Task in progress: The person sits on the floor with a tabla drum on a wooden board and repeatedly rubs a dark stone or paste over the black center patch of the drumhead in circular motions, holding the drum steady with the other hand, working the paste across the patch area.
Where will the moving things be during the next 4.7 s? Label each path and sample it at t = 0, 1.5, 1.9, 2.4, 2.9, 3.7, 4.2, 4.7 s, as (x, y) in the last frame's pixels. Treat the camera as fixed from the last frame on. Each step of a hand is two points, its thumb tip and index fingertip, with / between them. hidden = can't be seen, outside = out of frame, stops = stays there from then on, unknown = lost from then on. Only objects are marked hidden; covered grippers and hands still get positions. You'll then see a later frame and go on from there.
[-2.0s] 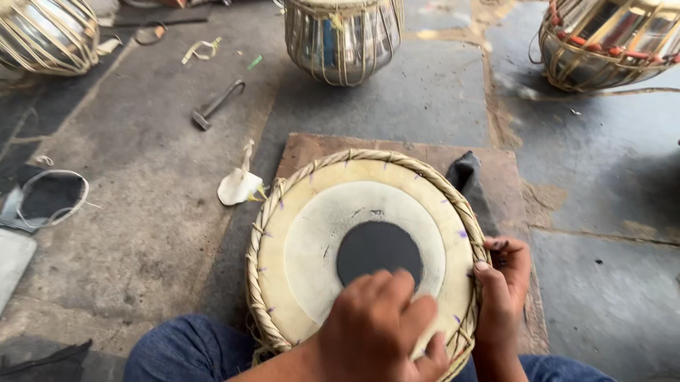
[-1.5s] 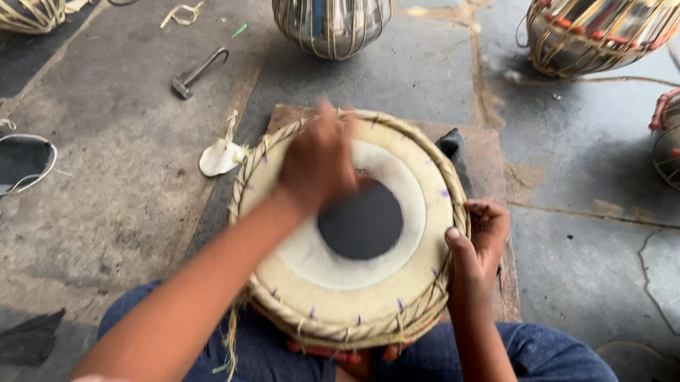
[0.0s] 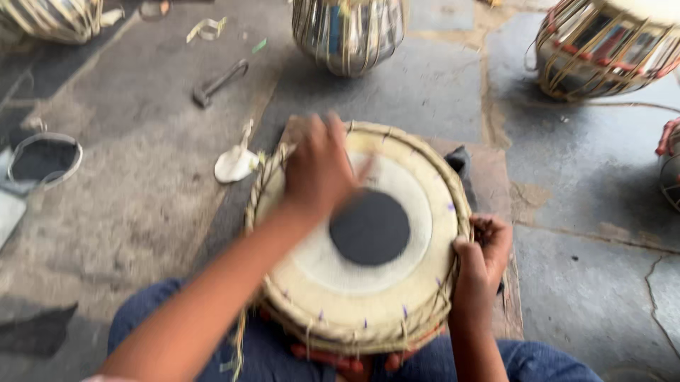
tabla drum with braided rim and purple marks: (359, 239) (345, 272) (348, 273) (350, 274) (347, 271) stops
left hand: (388, 183)/(352, 155) (386, 218)/(351, 146) (394, 241)/(350, 165) (419, 245)/(394, 157) (418, 254)/(392, 173) (394, 243)/(351, 159) (418, 251)/(382, 170) (430, 221)/(396, 146)
right hand: (463, 252)/(475, 230) (458, 280)/(470, 256) (459, 283)/(479, 257) (464, 285)/(481, 257) (462, 283)/(479, 256) (463, 281)/(476, 261) (459, 276)/(474, 260) (460, 278)/(472, 255)

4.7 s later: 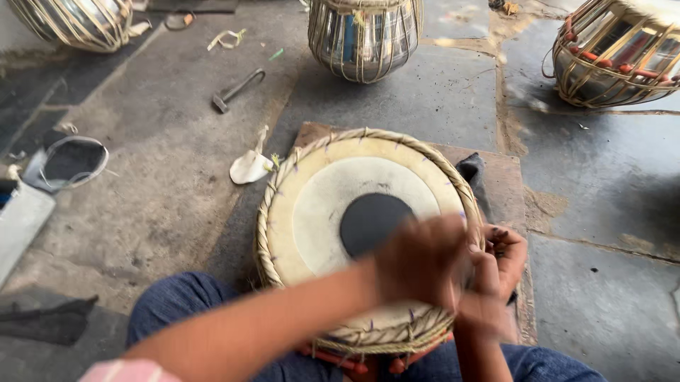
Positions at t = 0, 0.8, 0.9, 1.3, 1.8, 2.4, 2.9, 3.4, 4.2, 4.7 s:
dark polishing stone: hidden hidden (351, 170) hidden hidden hidden (427, 317) hidden hidden hidden
left hand: (449, 195)/(417, 116) (413, 225)/(375, 151) (406, 222)/(363, 145) (414, 224)/(380, 169) (431, 290)/(411, 223) (415, 250)/(385, 193) (436, 294)/(422, 227) (408, 207)/(378, 154) (389, 167)/(357, 142) (429, 251)/(408, 208)
right hand: (479, 250)/(491, 229) (486, 259)/(504, 240) (482, 259)/(498, 239) (481, 259)/(494, 233) (472, 253)/(492, 232) (471, 251)/(490, 231) (475, 254)/(492, 236) (474, 253)/(488, 234) (474, 248)/(486, 230) (470, 248)/(485, 228)

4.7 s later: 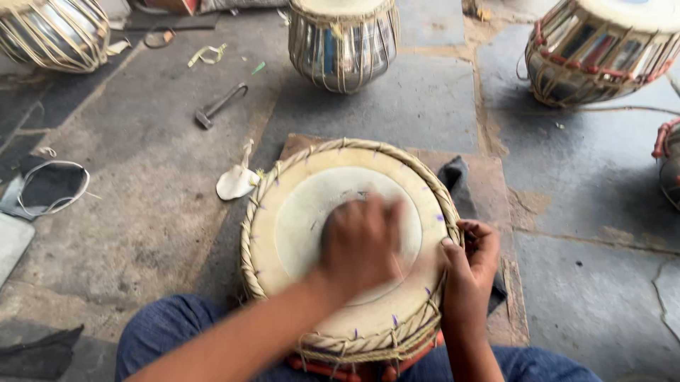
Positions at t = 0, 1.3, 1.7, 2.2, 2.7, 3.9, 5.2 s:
tabla drum with braided rim and purple marks: (351, 251) (350, 244) (354, 246) (360, 249) (361, 254) (372, 264) (379, 262)
left hand: (408, 246)/(386, 207) (398, 222)/(368, 168) (411, 247)/(390, 191) (404, 196)/(384, 151) (385, 186)/(355, 145) (311, 199)/(298, 168) (316, 217)/(289, 185)
right hand: (447, 241)/(460, 221) (455, 246)/(469, 227) (457, 246)/(476, 227) (467, 251)/(484, 213) (467, 253)/(491, 208) (362, 243)/(380, 236) (390, 220)/(407, 228)

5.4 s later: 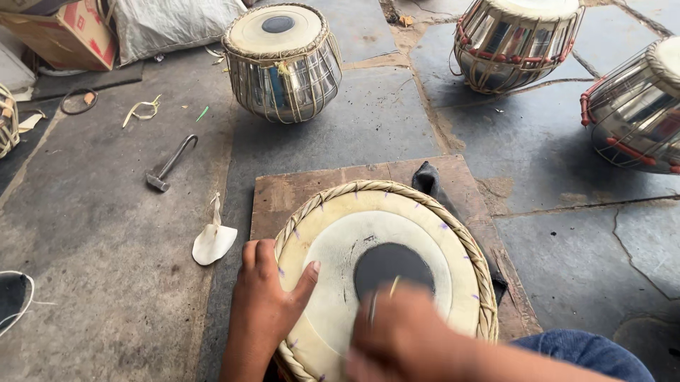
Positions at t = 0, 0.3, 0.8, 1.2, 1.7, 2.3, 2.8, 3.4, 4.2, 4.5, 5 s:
dark polishing stone: hidden (389, 251) (398, 233) (405, 220) (413, 203) (408, 200) (405, 197) (372, 335) (391, 256) (382, 355) (415, 238)
right hand: (364, 307)/(383, 302) (369, 279)/(385, 260) (371, 321)/(383, 314) (381, 325)/(392, 310) (390, 226)/(412, 224) (363, 352)/(375, 315) (371, 275)/(386, 232) (375, 307)/(385, 257) (373, 286)/(390, 256) (371, 330)/(386, 307) (389, 282)/(400, 266)

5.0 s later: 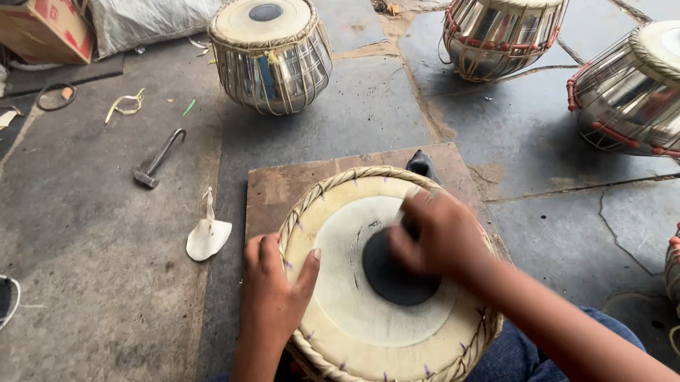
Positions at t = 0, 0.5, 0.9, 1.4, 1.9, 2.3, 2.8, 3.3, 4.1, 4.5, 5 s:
dark polishing stone: (410, 228) (374, 339) (370, 375) (386, 167) (389, 205) (392, 239) (397, 291) hidden hidden hidden hidden
tabla drum with braided rim and purple marks: (388, 276) (381, 276) (383, 279) (382, 277) (384, 276) (386, 273) (370, 275) (357, 274) stops
left hand: (318, 256)/(278, 235) (311, 263)/(268, 247) (309, 258)/(266, 248) (279, 265)/(267, 249) (279, 264)/(268, 252) (291, 257)/(268, 248) (400, 292)/(384, 257) (387, 234)/(379, 233) (365, 191)/(355, 199) (371, 191)/(360, 196) (409, 237)/(397, 239)
right hand: (385, 273)/(396, 256) (368, 301)/(384, 268) (353, 342)/(359, 292) (353, 227)/(376, 202) (354, 339)/(360, 296) (365, 277)/(377, 257) (445, 233)/(447, 213) (433, 215)/(437, 196) (437, 215)/(439, 209) stops

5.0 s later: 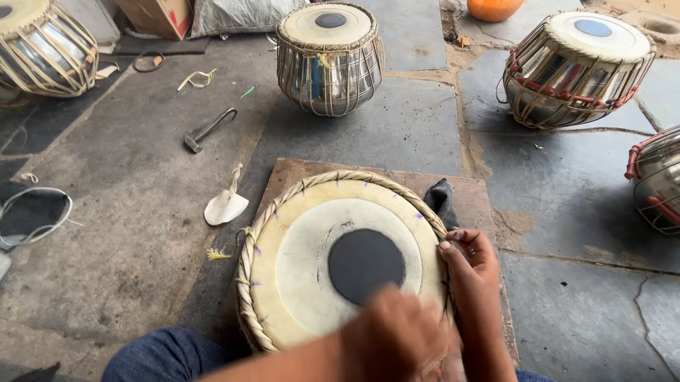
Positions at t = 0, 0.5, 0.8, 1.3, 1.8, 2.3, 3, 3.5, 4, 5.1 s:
left hand: (403, 259)/(391, 257) (375, 200)/(366, 198) (382, 225)/(373, 222) (388, 242)/(381, 235) (375, 242)/(369, 234) (344, 208)/(338, 200) (373, 223)/(365, 212) (390, 267)/(382, 252) (364, 200)/(351, 190) (386, 215)/(363, 196)
right hand: (443, 247)/(448, 240) (444, 243)/(450, 238) (443, 242)/(450, 239) (435, 251)/(444, 226) (437, 251)/(436, 221) (441, 246)/(437, 218) (444, 248)/(442, 227) (444, 257)/(444, 236) (441, 257)/(440, 236) (430, 258)/(444, 200)

